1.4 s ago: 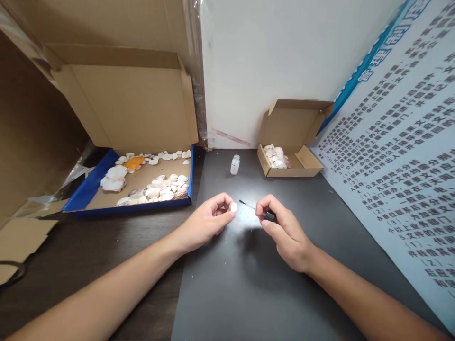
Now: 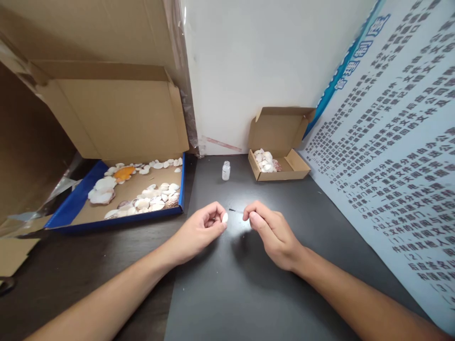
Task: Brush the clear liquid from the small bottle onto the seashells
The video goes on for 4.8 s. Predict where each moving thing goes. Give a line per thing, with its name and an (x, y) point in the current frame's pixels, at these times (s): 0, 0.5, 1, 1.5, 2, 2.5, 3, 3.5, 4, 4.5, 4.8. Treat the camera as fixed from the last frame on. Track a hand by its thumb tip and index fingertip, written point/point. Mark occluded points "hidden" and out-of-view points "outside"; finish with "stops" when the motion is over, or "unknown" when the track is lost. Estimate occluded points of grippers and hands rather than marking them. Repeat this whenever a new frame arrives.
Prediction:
small white seashell: (225, 218) (226, 218) (223, 214) (224, 214) (226, 220) (226, 216) (224, 218) (225, 219) (223, 218) (218, 198) hidden
brush with black cap handle: (245, 214) (243, 217) (243, 219) (245, 217) (243, 226) (246, 217) (244, 219) (241, 225) (244, 214) (248, 211) (256, 201)
left hand: (232, 221)/(223, 223) (235, 221)/(225, 225) (231, 216)/(222, 219) (232, 216)/(221, 218) (236, 224)/(225, 225) (234, 219)/(225, 222) (229, 221)/(222, 224) (231, 221)/(223, 225) (229, 223)/(222, 224) (216, 195)/(222, 196) (214, 174)/(213, 179)
right hand: (251, 215)/(245, 226) (250, 216)/(245, 227) (249, 217)/(244, 230) (246, 218)/(243, 229) (245, 228)/(241, 238) (247, 218)/(244, 229) (248, 222)/(244, 234) (247, 221)/(242, 237) (249, 212)/(245, 229) (250, 209)/(248, 222) (257, 199)/(255, 211)

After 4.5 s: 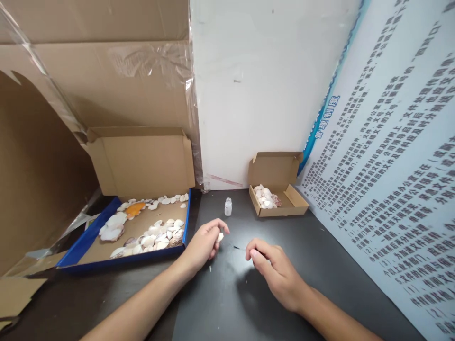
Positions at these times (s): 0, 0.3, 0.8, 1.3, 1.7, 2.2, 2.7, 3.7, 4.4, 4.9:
brush with black cap handle: (249, 251) (256, 240) (260, 236) (262, 237) (260, 244) (259, 249) (257, 249) (261, 247) (265, 234) (264, 235)
small clear bottle: (228, 207) (228, 207) (228, 207) (228, 228) (234, 241) (241, 248) (244, 252) (240, 248) (234, 224) (230, 200)
left hand: (219, 233)/(224, 234) (217, 211)/(216, 216) (229, 211)/(224, 205) (233, 231)/(229, 232) (236, 245)/(236, 239) (240, 252)/(234, 247) (237, 255)/(235, 251) (236, 252)/(233, 248) (239, 231)/(232, 231) (234, 205)/(230, 204)
right hand: (250, 249)/(249, 264) (257, 238)/(257, 251) (260, 235)/(258, 247) (267, 238)/(263, 243) (264, 244)/(262, 253) (263, 241)/(262, 254) (257, 236)/(260, 251) (262, 232)/(265, 249) (273, 217)/(270, 233) (271, 220)/(270, 235)

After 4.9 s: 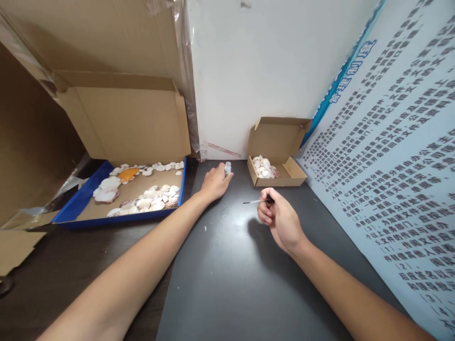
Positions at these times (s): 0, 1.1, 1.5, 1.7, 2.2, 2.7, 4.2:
brush with black cap handle: (260, 201) (243, 213) (236, 222) stops
left hand: (232, 174)/(226, 174) (225, 221)/(219, 218) (227, 224)/(218, 225) (228, 226)/(220, 225) (226, 220)/(219, 224) (225, 223)/(219, 224) (222, 228)/(219, 227)
right hand: (269, 187)/(266, 201) (250, 218)/(244, 219) (243, 228)/(237, 226) (241, 229)/(233, 226) (244, 225)/(237, 224) (242, 227)/(235, 225) (243, 214)/(241, 224)

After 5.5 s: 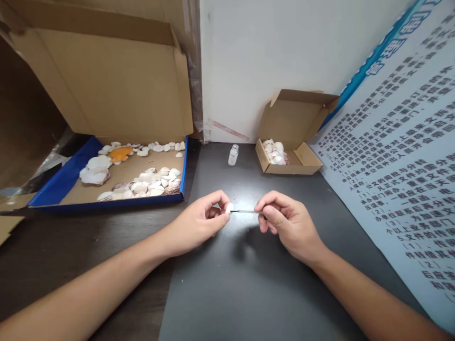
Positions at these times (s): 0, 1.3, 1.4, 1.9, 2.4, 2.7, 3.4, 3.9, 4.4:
small white seashell: (229, 208) (232, 205) (232, 206) (232, 206) (233, 206) (233, 206) (233, 206) (231, 206) (226, 198)
brush with black cap handle: (253, 212) (255, 210) (258, 203) (260, 207) (259, 204) (260, 207) (259, 208) (256, 212) (247, 203)
left hand: (237, 215)/(229, 215) (242, 215)/(231, 214) (241, 215)/(230, 215) (239, 216)/(228, 215) (240, 218)/(229, 215) (239, 216)/(228, 216) (239, 216)/(229, 214) (239, 215)/(228, 214) (233, 205)/(224, 204)
right hand: (257, 206)/(257, 215) (264, 195)/(258, 210) (265, 192)/(261, 206) (272, 189)/(263, 207) (268, 192)/(263, 206) (266, 197)/(262, 209) (258, 210)/(262, 214) (258, 214)/(258, 218) (253, 207)/(248, 209)

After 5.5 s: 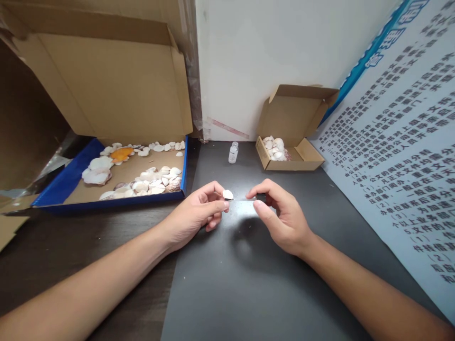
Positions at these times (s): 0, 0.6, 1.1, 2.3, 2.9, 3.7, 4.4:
brush with black cap handle: (249, 199) (251, 198) (252, 200) (253, 196) (255, 188) (254, 189) (249, 197)
right hand: (254, 201)/(249, 200) (253, 204)/(249, 202) (256, 204)/(250, 206) (261, 197)/(253, 202) (261, 191)/(254, 198) (257, 193)/(252, 199) (253, 194)/(254, 191)

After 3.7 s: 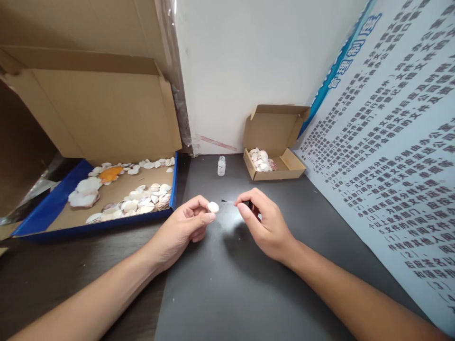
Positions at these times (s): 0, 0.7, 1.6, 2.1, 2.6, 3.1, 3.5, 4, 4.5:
small white seashell: (213, 207) (214, 208) (213, 208) (214, 210) (217, 216) (217, 216) (217, 217) (214, 211) (214, 210)
brush with black cap handle: (238, 203) (234, 211) (234, 208) (236, 204) (237, 207) (239, 210) (236, 212) (236, 213) (237, 216)
left hand: (219, 212)/(210, 214) (219, 213)/(209, 216) (220, 212)/(210, 216) (221, 216)/(212, 218) (225, 222)/(214, 223) (225, 222)/(214, 224) (226, 223)/(214, 224) (219, 216)/(209, 219) (218, 215)/(208, 220)
right hand: (241, 207)/(237, 213) (238, 208)/(239, 205) (238, 208)/(244, 203) (240, 207)/(245, 202) (239, 210)/(244, 205) (239, 214)/(244, 209) (239, 213)/(246, 209) (239, 215)/(249, 212) (238, 218)/(248, 215)

